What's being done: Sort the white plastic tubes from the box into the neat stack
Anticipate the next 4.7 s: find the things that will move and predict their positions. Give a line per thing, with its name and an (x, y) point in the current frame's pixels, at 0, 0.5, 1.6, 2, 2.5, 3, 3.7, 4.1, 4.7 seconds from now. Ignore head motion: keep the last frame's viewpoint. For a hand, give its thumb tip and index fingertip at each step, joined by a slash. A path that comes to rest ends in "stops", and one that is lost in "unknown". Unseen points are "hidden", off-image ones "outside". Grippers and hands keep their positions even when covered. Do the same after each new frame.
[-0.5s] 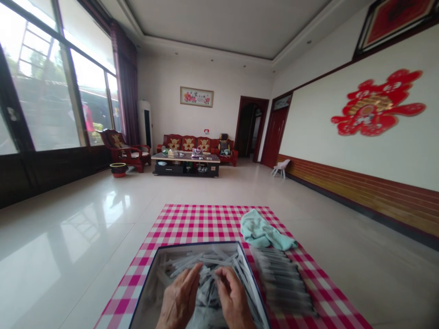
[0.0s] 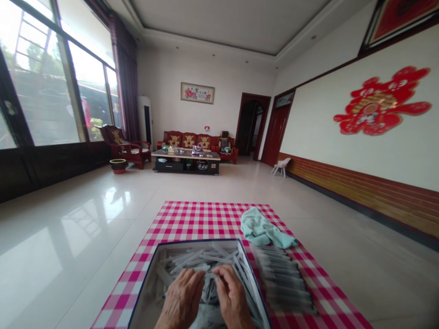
translucent white pen tube: (207, 273) (207, 276) (208, 282) (209, 277) (209, 284) (213, 277) (217, 261) (266, 230) (266, 243)
left hand: (202, 282)/(207, 274) (203, 285)/(211, 278) (204, 289)/(209, 294) (202, 293)/(209, 277) (202, 291)/(206, 292) (203, 287)/(208, 284) (204, 285)/(204, 261) (201, 283)/(204, 265) (197, 281)/(204, 269)
right hand: (220, 276)/(213, 274) (219, 280)/(211, 280) (216, 279)/(212, 285) (217, 277)/(213, 281) (218, 276)/(215, 283) (220, 277)/(217, 268) (219, 261)/(214, 259) (266, 235)/(258, 230) (268, 245)/(260, 244)

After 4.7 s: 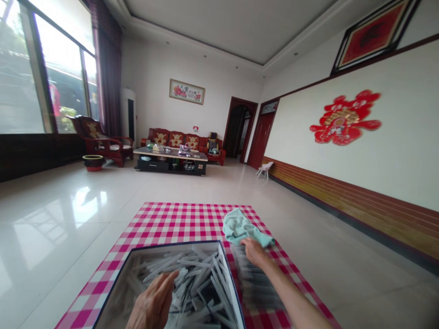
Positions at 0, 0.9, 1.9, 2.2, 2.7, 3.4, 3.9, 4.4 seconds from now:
translucent white pen tube: hidden hidden (188, 278) (182, 281) (177, 278) (179, 279) (180, 281) (181, 278)
left hand: (171, 288)/(179, 274) (166, 286)/(176, 275) (172, 286)/(182, 277) (175, 292)/(187, 274) (174, 289)/(180, 277) (176, 290)/(182, 278) (176, 292)/(184, 281) (174, 290)/(182, 277)
right hand: (247, 245)/(239, 244) (205, 314)/(197, 316) (203, 276)/(196, 275) (188, 288)/(183, 277) (203, 298)/(198, 301) (212, 258)/(212, 259) (204, 260)/(207, 257) (188, 271)/(186, 274)

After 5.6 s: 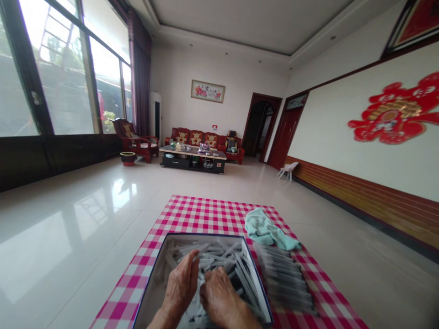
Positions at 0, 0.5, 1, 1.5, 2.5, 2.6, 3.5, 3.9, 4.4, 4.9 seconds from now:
translucent white pen tube: (199, 253) (199, 256) (202, 259) (211, 265) (214, 267) (214, 269) (214, 273) (210, 273) (200, 263) (200, 263)
left hand: (197, 261)/(199, 253) (197, 263)/(200, 253) (200, 265)/(205, 259) (207, 273)/(212, 266) (207, 276)/(214, 267) (208, 276)/(214, 266) (209, 275)/(210, 284) (205, 272)/(208, 274) (200, 264)/(204, 263) (200, 265)/(205, 264)
right hand: (210, 296)/(202, 289) (206, 299)/(195, 281) (214, 268)/(210, 269) (221, 269)/(216, 264) (220, 265)/(219, 266) (220, 266)/(219, 266) (220, 268)/(219, 269) (229, 264)/(227, 263) (212, 288)/(204, 292) (210, 297)/(200, 295)

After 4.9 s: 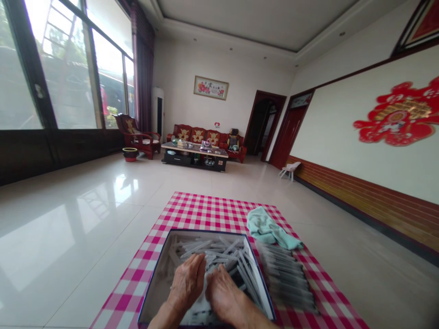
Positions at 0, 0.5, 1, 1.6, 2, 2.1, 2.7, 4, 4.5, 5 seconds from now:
translucent white pen tube: (204, 260) (205, 261) (209, 261) (209, 258) (210, 260) (210, 260) (210, 262) stops
left hand: (203, 261)/(208, 261) (204, 262)/(208, 262) (205, 262)/(209, 261) (206, 263)/(209, 266) (206, 264)/(210, 266) (206, 264)/(210, 266) (208, 266)/(211, 270) stops
right hand: (213, 292)/(202, 290) (213, 286)/(206, 280) (217, 266)/(211, 265) (221, 253)/(216, 251) (219, 256)/(216, 252) (217, 257)/(215, 253) (214, 261)/(212, 257) (218, 259)/(214, 266) stops

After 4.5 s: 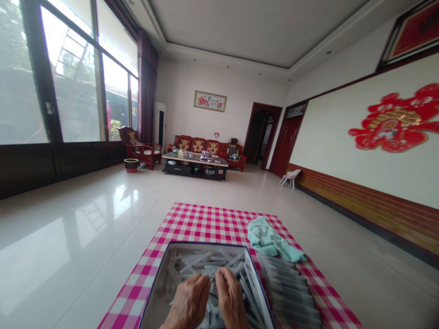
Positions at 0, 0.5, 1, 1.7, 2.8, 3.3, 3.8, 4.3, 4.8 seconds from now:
translucent white pen tube: (211, 279) (212, 279) (212, 279) (206, 283) (213, 280) (187, 263) (194, 261) (192, 261) (197, 261)
left hand: (208, 284)/(211, 289) (207, 283)/(210, 289) (208, 284)/(210, 290) (209, 284)/(212, 288) (210, 283)/(214, 269) (196, 260)/(197, 271) (196, 264)/(197, 259) (192, 264)/(193, 263) (195, 268)/(198, 262)
right hand: (219, 271)/(214, 282) (220, 273)/(215, 282) (219, 273)/(216, 284) (219, 273)/(215, 288) (223, 268)/(218, 295) (216, 272)/(213, 294) (219, 290)/(212, 294) (203, 308)/(193, 311) (205, 292)/(199, 290)

